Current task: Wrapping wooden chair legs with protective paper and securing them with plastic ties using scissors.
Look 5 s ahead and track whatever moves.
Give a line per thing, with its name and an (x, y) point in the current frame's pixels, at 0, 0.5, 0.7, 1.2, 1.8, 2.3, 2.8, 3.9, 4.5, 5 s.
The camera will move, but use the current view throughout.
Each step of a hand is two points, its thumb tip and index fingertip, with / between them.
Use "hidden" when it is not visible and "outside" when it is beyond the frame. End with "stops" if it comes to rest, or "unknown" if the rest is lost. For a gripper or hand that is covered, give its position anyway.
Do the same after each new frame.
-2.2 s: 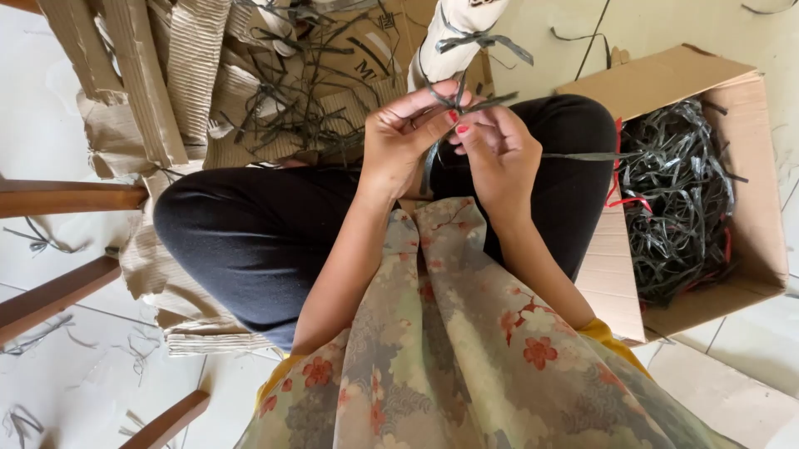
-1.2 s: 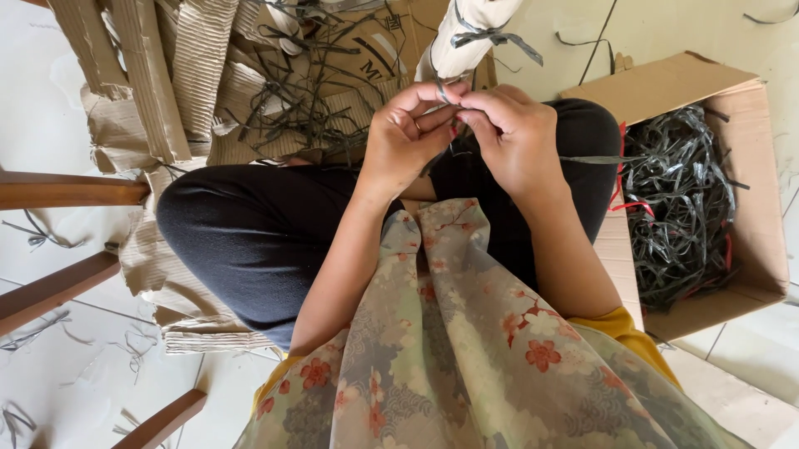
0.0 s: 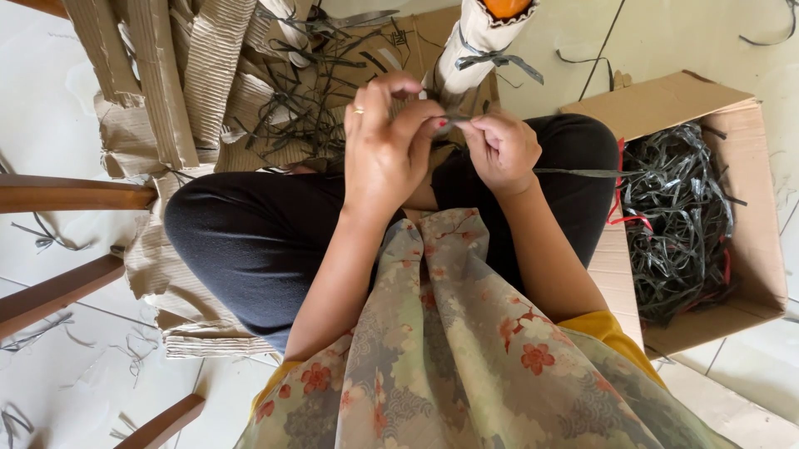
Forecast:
dark plastic tie strip: (454, 120) (424, 112) (433, 110) (446, 85) (464, 91) (464, 96) (469, 101) (475, 96) (462, 103) (482, 91)
left hand: (434, 118)/(437, 115) (368, 100)/(398, 106) (381, 60)/(403, 83) (360, 55)/(355, 43) (454, 101)/(454, 106) (457, 95)/(465, 98) (467, 104)/(467, 96) (462, 107)/(463, 89) (464, 120)/(473, 102) (464, 119)/(468, 101)
right hand: (460, 115)/(483, 119) (450, 144)/(456, 144) (446, 158)/(456, 166) (486, 103)/(502, 116) (481, 80)/(484, 79) (479, 132)/(495, 145) (461, 162)/(472, 178) (502, 109)/(501, 110) (478, 118)/(480, 110) (474, 90)/(516, 86)

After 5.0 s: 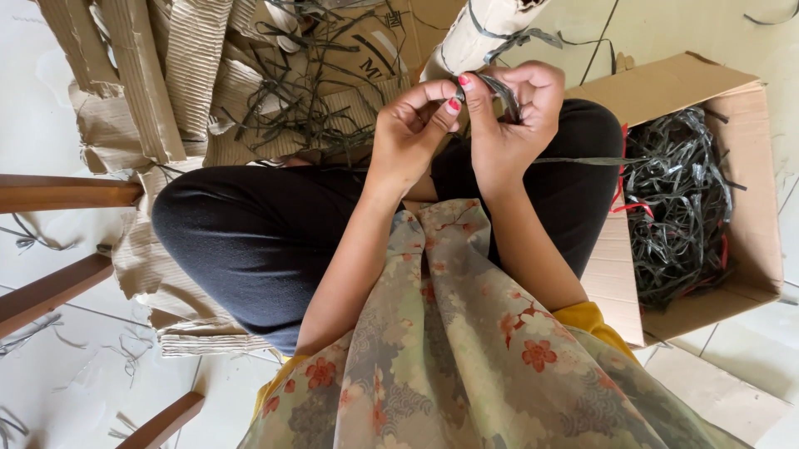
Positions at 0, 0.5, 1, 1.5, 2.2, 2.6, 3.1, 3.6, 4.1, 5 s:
orange wooden chair with paper-wrapped legs: (484, 25) (484, 25) (484, 25) (484, 25) (484, 25) (484, 25) (515, 39) (532, 39) (521, 40) outside
dark plastic tie strip: (474, 82) (468, 94) (480, 94) (474, 90) (475, 77) (458, 65) stops
left hand: (455, 110)/(459, 92) (456, 109)/(458, 91) (449, 125)/(464, 98) (452, 103)/(450, 84) (426, 80)/(425, 66) (397, 83)/(397, 63) (419, 133)/(399, 93) (414, 119)/(408, 86) (405, 106)/(404, 83) (379, 78)/(372, 53)
right hand: (466, 81)/(510, 76) (461, 106)/(463, 86) (461, 107)/(465, 90) (462, 105)/(463, 96) (522, 79)/(513, 75) (463, 93)/(475, 54) (399, 72)/(417, 63) (391, 63)/(427, 53) (386, 56)/(428, 40) (357, 19)/outside

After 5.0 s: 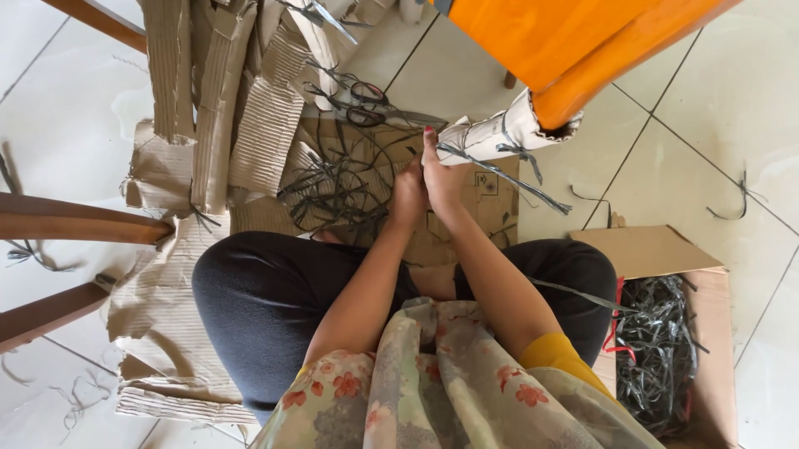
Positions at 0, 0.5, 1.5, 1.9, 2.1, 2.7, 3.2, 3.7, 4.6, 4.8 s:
short dark plastic tie strip: hidden hidden hidden hidden hidden (388, 205) (473, 191) (491, 167) (436, 153) (441, 152)
left hand: (431, 171)/(431, 154) (431, 178)/(429, 156) (387, 236)/(380, 211) (366, 221)/(361, 198) (355, 217)/(355, 196) (368, 209)/(368, 189) (445, 199)/(449, 206) (446, 205)/(444, 182) (412, 150)/(430, 145) (421, 176)/(437, 168)
right hand: (425, 131)/(461, 122) (416, 139)/(441, 132) (422, 204)/(428, 191) (426, 204)/(430, 192) (436, 200)/(434, 188) (410, 197)/(411, 197) (497, 196)/(497, 201) (537, 152)/(537, 139) (485, 144)/(482, 137) (485, 156)/(484, 155)

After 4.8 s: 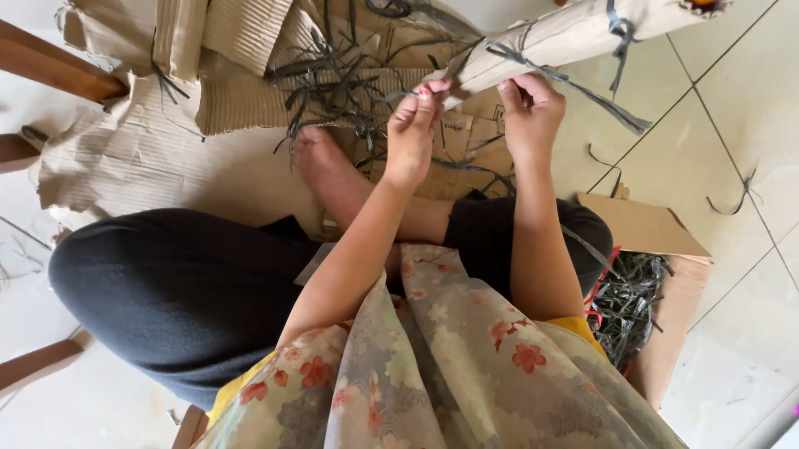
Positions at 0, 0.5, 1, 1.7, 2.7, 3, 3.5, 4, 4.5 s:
short dark plastic tie strip: (454, 69) (463, 134) (469, 115) (479, 101) (460, 102) (461, 107) (472, 97) (465, 85) (469, 89)
left hand: (424, 93)/(445, 87) (466, 154)/(472, 135) (456, 103)/(446, 86) (463, 115)/(457, 99) (398, 93)/(403, 88) (407, 93)/(416, 94) (446, 90)/(445, 110) (434, 75)/(431, 90) (448, 100)/(449, 113)
right hand: (503, 86)/(502, 84) (478, 118)/(469, 118) (471, 125)/(476, 118) (480, 110)/(484, 98) (483, 125)/(482, 116) (510, 94)/(503, 92) (516, 113)/(517, 115) (502, 98)/(496, 94) (489, 93)/(499, 89)

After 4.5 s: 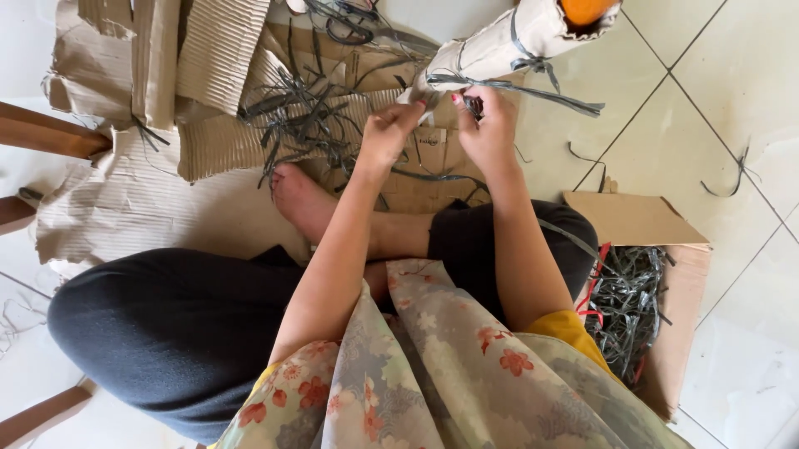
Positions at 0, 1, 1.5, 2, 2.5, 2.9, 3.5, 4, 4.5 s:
left hand: (417, 109)/(420, 121) (436, 117)/(445, 109) (431, 101)/(437, 95) (435, 103)/(434, 89) (437, 116)/(437, 91) (426, 101)/(438, 99) (431, 116)/(438, 109) (430, 111)/(430, 92) (416, 108)/(418, 94)
right hand: (457, 100)/(466, 95) (458, 107)/(454, 102) (474, 95)/(470, 95) (432, 136)/(431, 131) (440, 112)/(458, 90) (444, 104)/(447, 99) (446, 100)/(451, 101) (446, 106)/(457, 95) (446, 113)/(452, 96)

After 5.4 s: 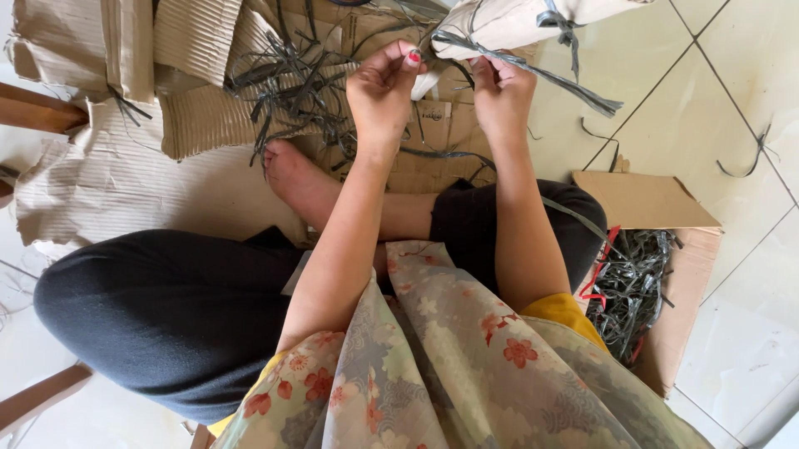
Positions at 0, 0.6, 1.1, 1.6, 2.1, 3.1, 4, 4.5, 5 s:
long dark plastic tie strip: (572, 216) (469, 168) (512, 103) (483, 176) (645, 149) stops
thin dark plastic tie strip: hidden hidden hidden hidden hidden (477, 125) (454, 103) (434, 132) (432, 123)
left hand: (417, 60)/(416, 47) (413, 139)/(433, 126) (419, 182)/(419, 193) (425, 194)/(421, 198) (464, 214)/(463, 210) (399, 107)/(403, 77) (391, 104)/(400, 102) (416, 132)/(422, 125) (415, 110)/(413, 106)
right hand: (478, 63)/(472, 53) (469, 167)/(468, 174) (538, 80)/(533, 75) (470, 178)/(470, 164) (404, 122)/(413, 109) (522, 36)/(515, 28) (451, 62)/(450, 64) (429, 113)/(436, 114) (426, 138)/(424, 131)

